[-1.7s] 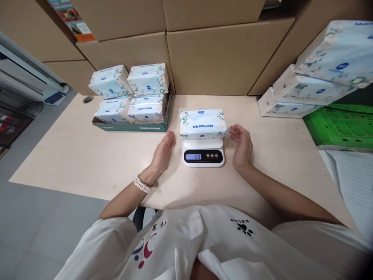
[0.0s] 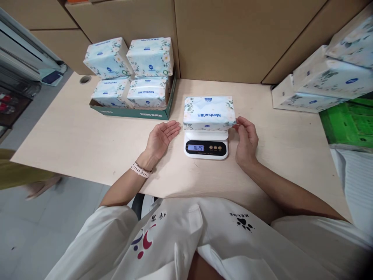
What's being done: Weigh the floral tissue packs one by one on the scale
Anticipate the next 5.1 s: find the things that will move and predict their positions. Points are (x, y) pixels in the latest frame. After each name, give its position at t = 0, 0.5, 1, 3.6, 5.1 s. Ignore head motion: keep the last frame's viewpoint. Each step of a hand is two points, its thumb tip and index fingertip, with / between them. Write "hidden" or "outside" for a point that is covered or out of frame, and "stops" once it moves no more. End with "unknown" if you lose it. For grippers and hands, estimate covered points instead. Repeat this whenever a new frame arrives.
floral tissue pack: (356, 40) (356, 40) (356, 40) outside (210, 111)
left hand: (166, 122)/(175, 122) (166, 123)/(175, 123) (166, 123)/(175, 123) outside/(355, 56) (165, 118)/(180, 119)

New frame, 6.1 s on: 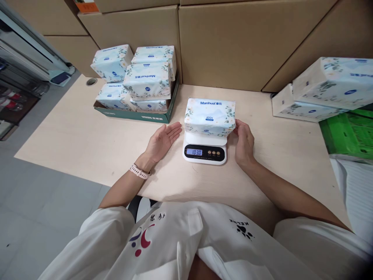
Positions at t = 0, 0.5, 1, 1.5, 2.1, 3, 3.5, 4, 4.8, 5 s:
floral tissue pack: (210, 117) (210, 117) (210, 117) (210, 117) (210, 117) (139, 54) stops
floral tissue pack: (337, 83) (337, 83) (337, 83) (337, 83) (337, 83) (337, 83) (337, 83) (324, 76) (213, 119) (213, 119)
left hand: (166, 122)/(180, 124) (167, 123)/(180, 124) (167, 123)/(180, 125) (167, 123)/(180, 125) (175, 122)/(181, 115) (115, 55)/(110, 47) (261, 56)/(262, 42) unknown
right hand: (243, 123)/(232, 121) (238, 124)/(231, 121) (240, 125)/(235, 123) (250, 126)/(238, 129) (244, 124)/(238, 117) (161, 62)/(169, 53) outside outside/(351, 74) (253, 120)/(237, 119) (250, 119)/(236, 117)

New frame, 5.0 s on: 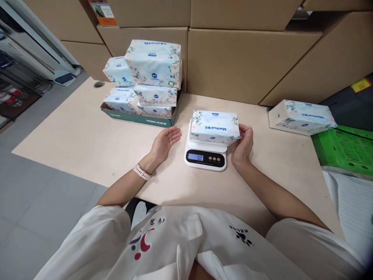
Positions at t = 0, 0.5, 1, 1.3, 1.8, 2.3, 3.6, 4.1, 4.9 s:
floral tissue pack: (214, 128) (214, 128) (214, 128) (214, 128) (214, 128) (214, 128) (102, 83) (107, 87) (107, 87)
floral tissue pack: (302, 117) (302, 117) (302, 117) (302, 117) (302, 117) (302, 117) (302, 117) (302, 117) (278, 116)
left hand: (170, 127)/(177, 128) (170, 129)/(178, 130) (171, 129)/(178, 130) (171, 129)/(178, 130) (171, 129)/(178, 130) (171, 129)/(178, 130) (78, 88)/(72, 80) (96, 69)/(67, 44) (270, 87)/(271, 94)
right hand: (249, 129)/(236, 126) (248, 128)/(235, 127) (247, 127)/(235, 127) (244, 126)/(235, 128) (242, 127)/(235, 129) (246, 130)/(239, 132) (117, 127)/(112, 99) (310, 120)/(326, 104) (309, 125)/(300, 118)

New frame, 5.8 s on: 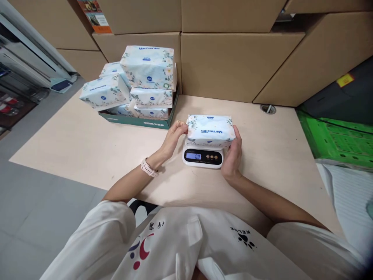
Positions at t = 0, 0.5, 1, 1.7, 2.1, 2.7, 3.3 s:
left hand: (187, 125)/(185, 132) (174, 127)/(175, 129) (175, 128)/(176, 128) stops
right hand: (235, 140)/(232, 126) (248, 132)/(229, 128) (246, 132)/(228, 130) stops

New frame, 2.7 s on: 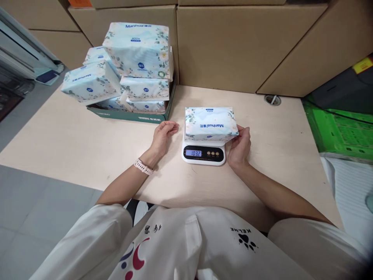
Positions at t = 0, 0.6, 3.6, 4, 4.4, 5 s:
floral tissue pack: (138, 51) (138, 51) (197, 99) (207, 121) stops
left hand: (174, 124)/(173, 124) (174, 124)/(174, 125) (176, 121)/(176, 100) (187, 133)/(187, 117) (167, 124)/(174, 121) (167, 125)/(176, 122)
right hand: (251, 126)/(228, 125) (252, 127)/(230, 126) (230, 121)/(218, 102) (238, 132)/(228, 119) (246, 128)/(233, 124) (245, 129)/(230, 127)

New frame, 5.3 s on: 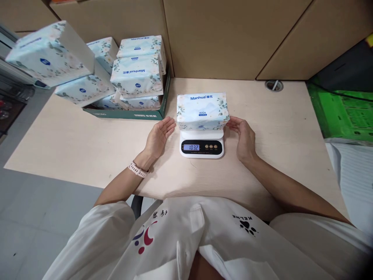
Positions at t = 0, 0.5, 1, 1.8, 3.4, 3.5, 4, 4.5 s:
floral tissue pack: (137, 76) (137, 76) (137, 76) (137, 76) (141, 80) (153, 83) (202, 114) (205, 112)
floral tissue pack: (202, 111) (202, 111) (202, 111) (202, 112) (301, 107) stops
left hand: (163, 121)/(171, 118) (162, 121)/(172, 117) (163, 121)/(172, 118) (171, 122)/(179, 111) (113, 84)/(123, 74) unknown
right hand: (243, 120)/(227, 118) (242, 120)/(227, 119) (242, 120)/(228, 119) (233, 121)/(225, 106) (160, 64)/(157, 57) (175, 76)/(171, 65) (233, 118)/(223, 104) (241, 120)/(229, 115)

